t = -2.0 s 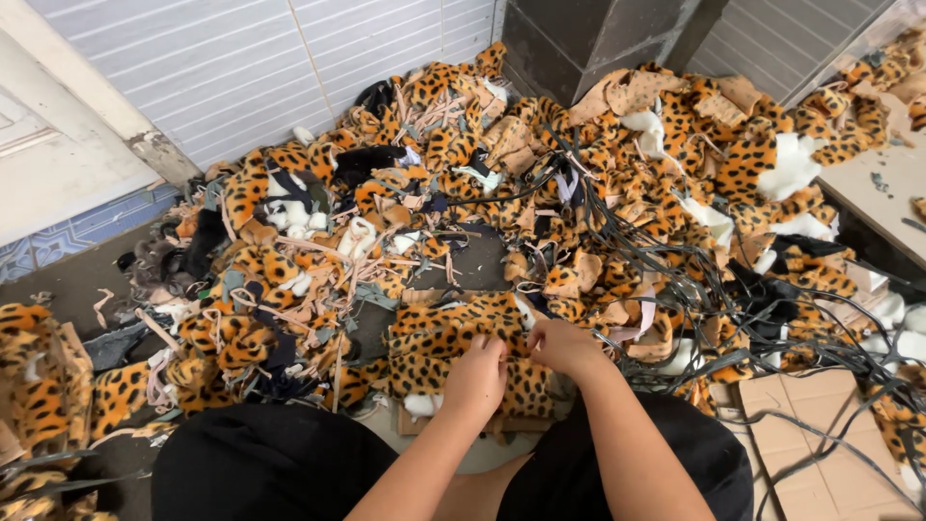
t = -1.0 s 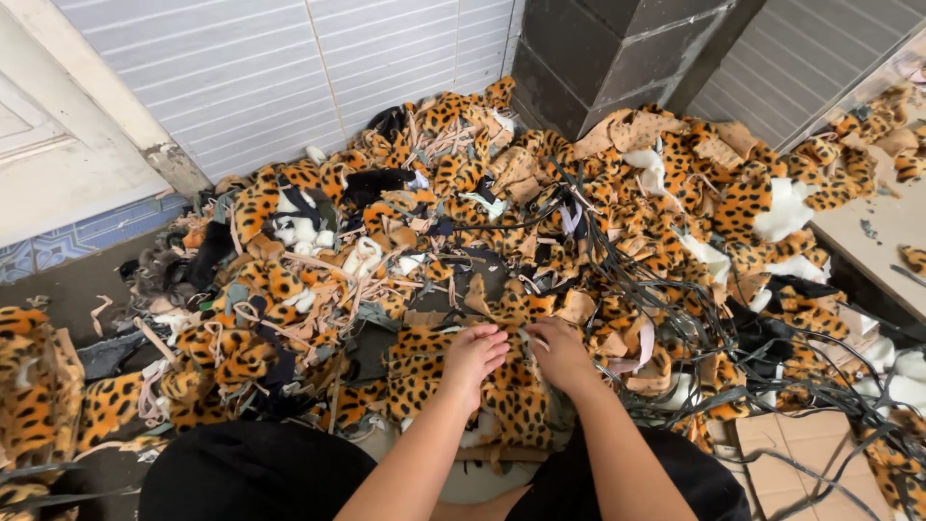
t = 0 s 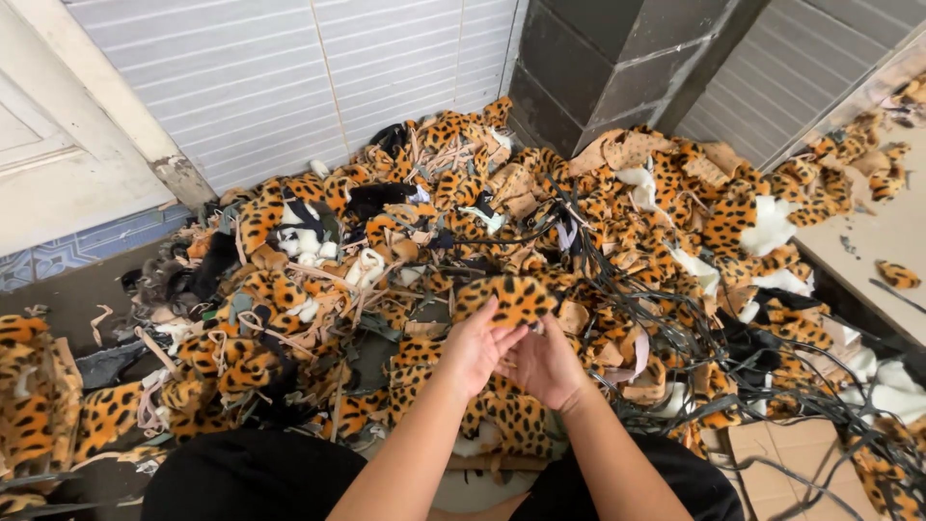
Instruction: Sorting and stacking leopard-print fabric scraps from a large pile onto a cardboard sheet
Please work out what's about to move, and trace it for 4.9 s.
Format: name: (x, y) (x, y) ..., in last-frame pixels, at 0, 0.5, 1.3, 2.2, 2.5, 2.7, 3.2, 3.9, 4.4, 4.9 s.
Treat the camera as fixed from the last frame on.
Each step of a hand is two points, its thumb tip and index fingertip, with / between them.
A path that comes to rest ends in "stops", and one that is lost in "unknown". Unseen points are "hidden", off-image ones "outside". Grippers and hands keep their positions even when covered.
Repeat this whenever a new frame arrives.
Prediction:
long leopard-print fabric strip: (505, 300) (489, 328) (461, 423) (472, 420) stops
plain brown cardboard sheet: (799, 475) (799, 475) (799, 475) (799, 475) (799, 475) (799, 475) (799, 475) (799, 475) (831, 514) (807, 507)
left hand: (504, 289)/(503, 302) (440, 328)/(434, 334) (395, 428)/(396, 424) (435, 403)/(443, 404) (456, 412)/(457, 419) (455, 412)/(456, 419) (465, 379)/(456, 342) (474, 375)/(475, 340) (769, 449)/(757, 422) (763, 432)/(759, 438)
right hand: (546, 301)/(486, 317) (584, 317)/(570, 309) (529, 415)/(535, 410) (550, 341)/(551, 327) (496, 430)/(493, 430) (493, 428)/(484, 429) (464, 361)/(472, 328) (490, 353)/(503, 327) (729, 443)/(739, 433) (770, 464)/(755, 443)

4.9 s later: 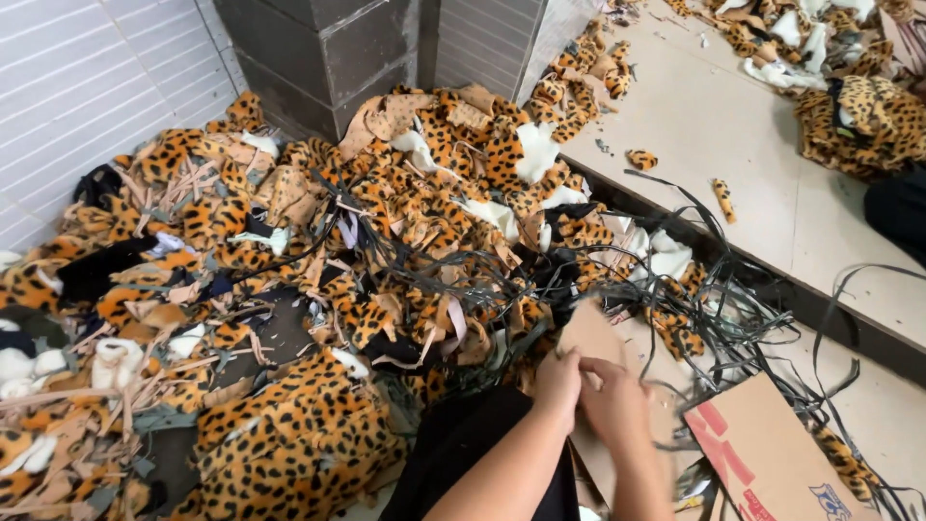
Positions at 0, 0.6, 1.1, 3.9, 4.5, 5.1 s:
plain brown cardboard sheet: (615, 405) (384, 361) (291, 446) (290, 424) stops
short black strap: hidden hidden hidden (358, 497) (375, 486) (371, 446)
bunch of leopard-print scraps: hidden hidden (381, 252) (381, 252) (381, 252) (392, 221)
left hand: (576, 350)/(578, 354) (264, 358)/(301, 318) (206, 492)/(203, 477) (370, 514)/outside (327, 509)/(340, 499) (367, 238)/(353, 212)
right hand: (585, 378)/(573, 362) (478, 310)/(481, 254) (337, 396)/(356, 372) unknown

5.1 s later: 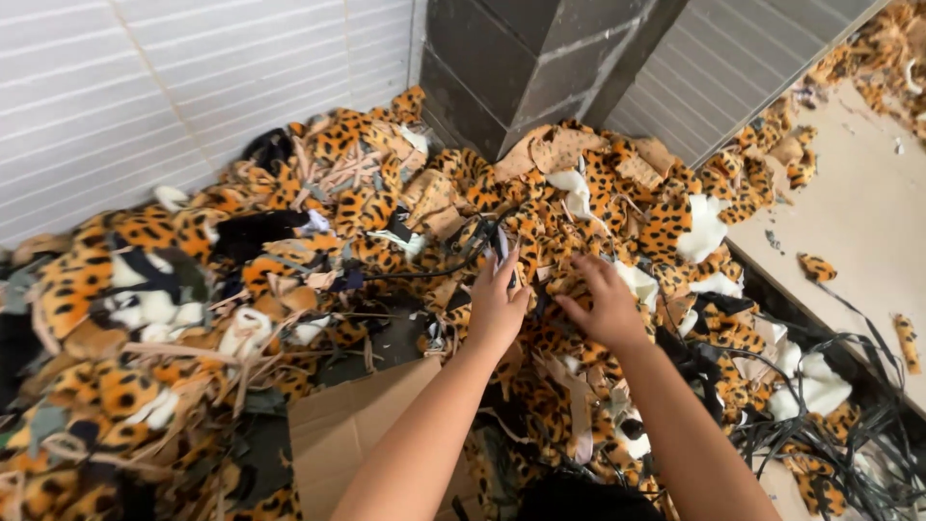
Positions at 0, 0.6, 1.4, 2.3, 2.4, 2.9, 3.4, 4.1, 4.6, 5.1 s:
bunch of leopard-print scraps: (553, 275) (631, 290) (573, 340) (591, 354) (592, 381) (578, 387) stops
wide tan-backed leopard scrap: hidden hidden hidden (607, 280) (592, 295) (637, 263) (411, 454) (381, 420) (385, 417) (383, 406)
left hand: (527, 289)/(515, 254) (624, 326)/(604, 269) (573, 354)/(543, 304) (593, 373)/(587, 337) (579, 375)/(571, 341) (573, 343)/(568, 318) (382, 484)/(355, 427) (300, 454)/(291, 438) (307, 437)/(298, 409) (296, 392)/(285, 369)
right hand: (554, 304)/(573, 259) (617, 314)/(642, 254) (568, 323)/(603, 300) (646, 305)/(648, 273) (636, 303)/(643, 278) (661, 269)/(669, 260) (436, 463)/(446, 412) (446, 397)/(452, 389) (452, 407)/(463, 408) (446, 416)/(461, 432)

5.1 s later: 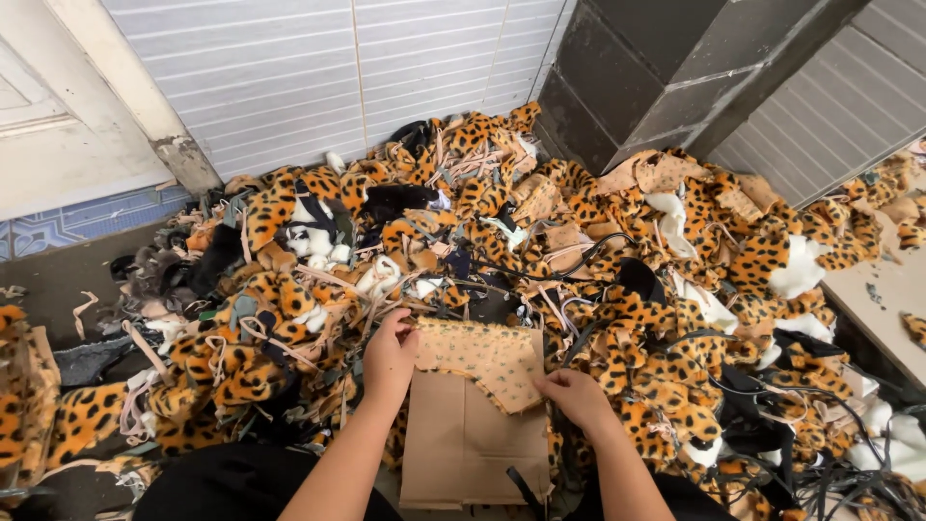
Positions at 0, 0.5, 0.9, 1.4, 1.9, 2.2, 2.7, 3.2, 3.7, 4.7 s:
narrow tan-backed leopard scrap: hidden (697, 352) (698, 355) (612, 370) (473, 389) (471, 388) (465, 383) stops
small tan-backed leopard scrap: hidden hidden hidden hidden (655, 380) (655, 380) (655, 380) (692, 374) (671, 357) (498, 372)
left hand: (416, 330)/(407, 312) (567, 352)/(564, 336) (701, 387)/(685, 337) (626, 375)/(619, 339) (420, 376)/(418, 380) (409, 361)/(408, 359) (565, 375)/(568, 366) (674, 388)/(673, 358) (680, 373)/(668, 338) (478, 362)/(481, 345)
right hand: (533, 379)/(542, 397) (679, 364)/(689, 373) (725, 347)/(738, 356) (621, 353)/(631, 332) (533, 385)/(535, 387) (530, 391)/(554, 405) (697, 368)/(705, 368) (753, 367)/(748, 360) (739, 369)/(757, 311) (515, 391)/(516, 360)

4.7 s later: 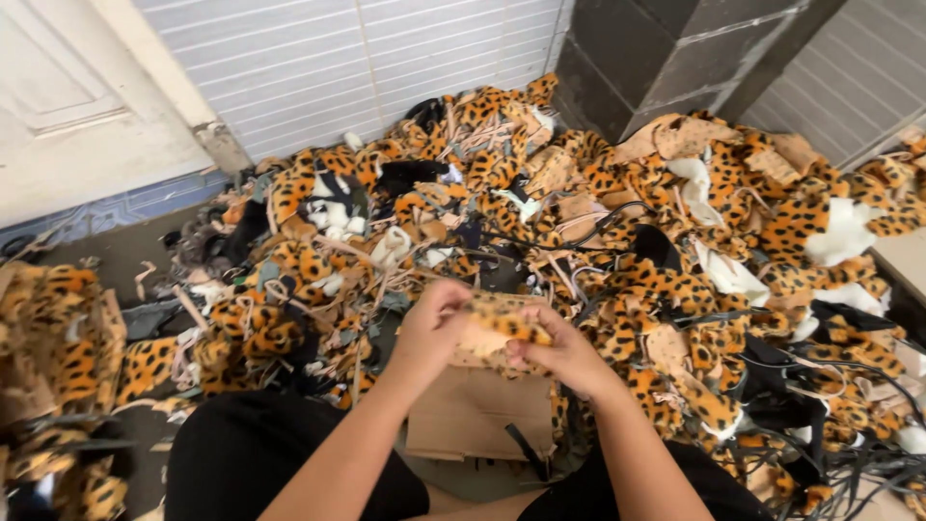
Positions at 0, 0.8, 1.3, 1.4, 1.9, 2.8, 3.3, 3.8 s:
small tan-backed leopard scrap: (495, 329) (457, 379) (451, 375) (451, 375) (451, 375) hidden hidden hidden
jagged tan-backed leopard scrap: (667, 349) (667, 349) (666, 344) (663, 347) (679, 342) (475, 386) (460, 402) (481, 411)
left hand: (472, 316)/(476, 301) (417, 361)/(429, 363) (546, 352)/(560, 347) (585, 354)/(597, 353) (634, 338)/(629, 325) (430, 382)/(437, 383) (424, 398)/(421, 389) (464, 382)/(463, 372)
right hand: (510, 346)/(515, 319) (493, 369)/(511, 389) (667, 354)/(670, 356) (666, 341)/(670, 350) (681, 343)/(691, 342) (512, 389)/(510, 364) (511, 417)/(524, 414) (607, 342)/(601, 351)

